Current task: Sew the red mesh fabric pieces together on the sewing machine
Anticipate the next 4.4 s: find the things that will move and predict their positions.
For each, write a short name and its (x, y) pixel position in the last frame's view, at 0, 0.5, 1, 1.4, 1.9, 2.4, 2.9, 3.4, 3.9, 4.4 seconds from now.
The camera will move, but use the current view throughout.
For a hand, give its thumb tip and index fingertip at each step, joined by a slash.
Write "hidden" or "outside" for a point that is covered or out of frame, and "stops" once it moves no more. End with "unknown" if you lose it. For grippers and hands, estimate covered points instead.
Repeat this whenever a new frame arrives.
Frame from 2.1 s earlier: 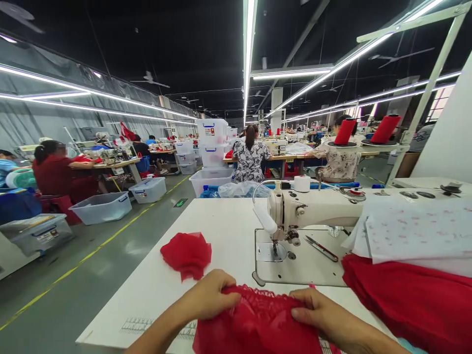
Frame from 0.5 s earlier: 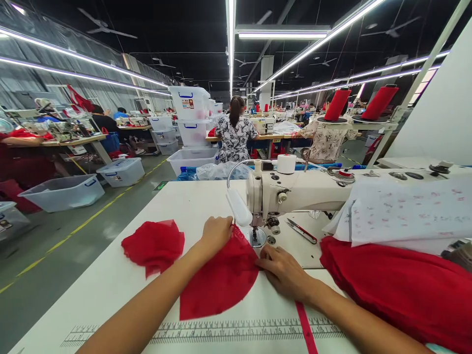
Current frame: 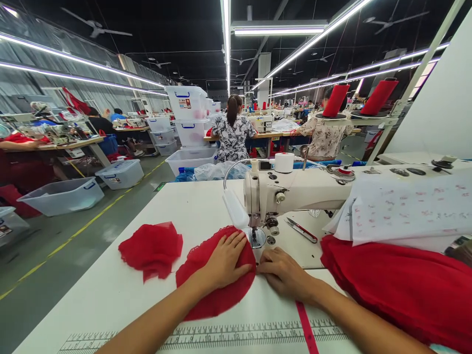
red mesh fabric piece with lace edge: (217, 272) (217, 269) (221, 257) (221, 254) (217, 254) (217, 247) (219, 246) (223, 250) (222, 249) (225, 246)
left hand: (250, 266)/(250, 240) (250, 273)/(248, 236) (253, 268)/(253, 237) (251, 269)/(254, 237) (249, 302)/(259, 266) (254, 274)/(257, 252) (253, 262)/(255, 242) (221, 271)/(238, 263) (244, 287)/(253, 266) (262, 265)/(257, 246)
right hand: (266, 269)/(254, 274) (264, 262)/(253, 264) (266, 258)/(256, 262) (265, 258)/(256, 262) (264, 261)/(253, 261) (265, 251)/(253, 246) (267, 248)/(258, 245) (265, 251)/(255, 252) (263, 253)/(253, 254) (267, 248)/(257, 245)

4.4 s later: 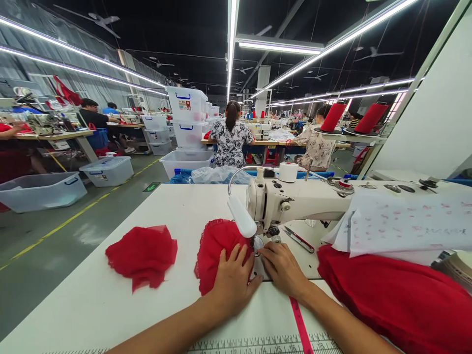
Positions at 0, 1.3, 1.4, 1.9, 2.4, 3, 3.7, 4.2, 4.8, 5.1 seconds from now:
red mesh fabric piece with lace edge: (223, 254) (230, 258) (230, 260) (228, 257) (225, 256) (225, 256) (224, 255) (225, 250) (222, 242) (222, 240)
left hand: (261, 275)/(255, 255) (224, 259)/(214, 251) (222, 259)/(213, 253) (225, 266)/(231, 251) (242, 311)/(253, 288) (240, 316)/(249, 290) (239, 322)/(253, 289) (247, 304)/(252, 276) (257, 278)/(254, 255) (255, 277)/(254, 256)
right hand: (266, 257)/(256, 253) (248, 295)/(241, 279) (252, 289)/(246, 281) (256, 285)/(248, 281) (264, 267)/(255, 269) (262, 270)/(252, 271) (261, 273)/(250, 276) (261, 264)/(250, 264) (263, 260)/(253, 258) (263, 262)/(253, 261)

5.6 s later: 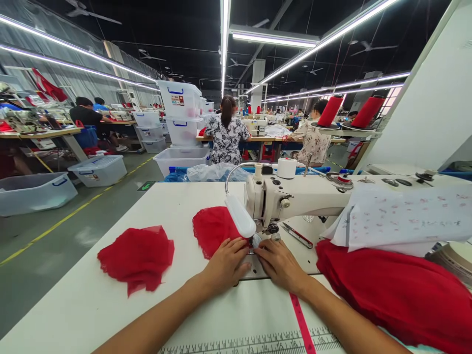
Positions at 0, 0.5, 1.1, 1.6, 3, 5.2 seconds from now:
red mesh fabric piece with lace edge: (218, 233) (217, 232) (217, 232) (217, 232) (217, 287) hidden
left hand: (248, 264)/(252, 250) (247, 261)/(251, 247) (247, 260)/(251, 246) (244, 256)/(248, 241) (244, 297)/(252, 270) unknown
right hand: (262, 256)/(252, 253) (263, 256)/(253, 254) (262, 256)/(254, 257) (262, 257)/(255, 258) (263, 267)/(256, 271) unknown

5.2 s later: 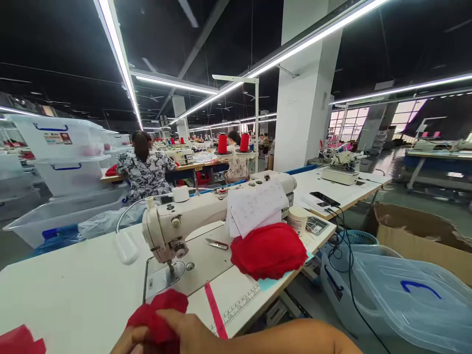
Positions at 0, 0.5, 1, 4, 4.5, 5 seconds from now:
red mesh fabric piece with lace edge: hidden hidden (260, 249) hidden hidden (281, 255)
red mesh fabric piece: (18, 343) hidden hidden outside outside outside

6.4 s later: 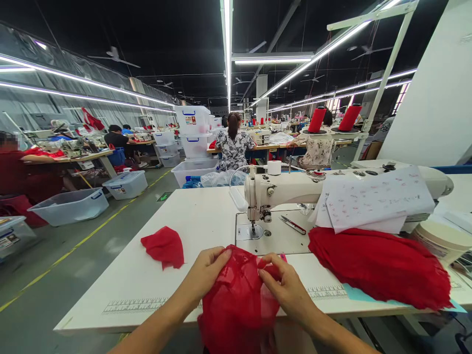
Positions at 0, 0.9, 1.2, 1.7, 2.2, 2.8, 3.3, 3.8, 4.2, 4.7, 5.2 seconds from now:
red mesh fabric piece: (239, 298) (230, 299) (227, 263) (224, 250) (223, 246) (223, 245) (223, 246) (223, 246) (222, 247) (222, 248) (228, 236)
left hand: (238, 249)/(234, 267) (234, 259)/(217, 270) (237, 232)/(235, 233) (251, 257)/(254, 239) (252, 255)/(250, 231) (245, 247)/(248, 255) (245, 245)/(246, 254) (245, 249)/(248, 255) (247, 256)/(246, 258) (248, 252)/(247, 227) (250, 246)/(254, 219)
right hand: (258, 270)/(256, 276) (253, 283)/(253, 288) (266, 250)/(258, 244) (260, 244)/(251, 246) (265, 248)/(259, 255) (264, 246)/(256, 250) (265, 250)/(256, 254) (264, 249)/(252, 252) (259, 253)/(253, 256) (261, 249)/(257, 255) (263, 248)/(259, 252)

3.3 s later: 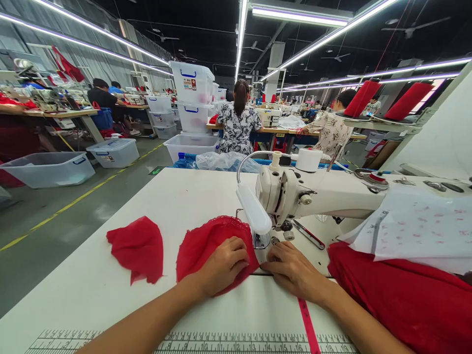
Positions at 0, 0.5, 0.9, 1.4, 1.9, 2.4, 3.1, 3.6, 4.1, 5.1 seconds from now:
red mesh fabric piece: (217, 255) (216, 255) (216, 256) (216, 258) (224, 241) (224, 238) (223, 223) (223, 222) (225, 240) (234, 298)
left hand: (246, 257)/(247, 269) (246, 262)/(249, 272) (248, 274)/(247, 276) (248, 265)/(250, 231) (252, 256)/(259, 222) (254, 258)/(260, 226) (253, 241)/(258, 211) (251, 237)/(254, 208) unknown
right hand: (273, 267)/(260, 270) (272, 267)/(255, 269) (265, 271)/(256, 273) (268, 265)/(261, 272) (270, 262)/(263, 267) (270, 261)/(264, 269) (264, 252)/(257, 249) (266, 253)/(259, 250) (276, 245)/(267, 245) (233, 321)/(223, 304)

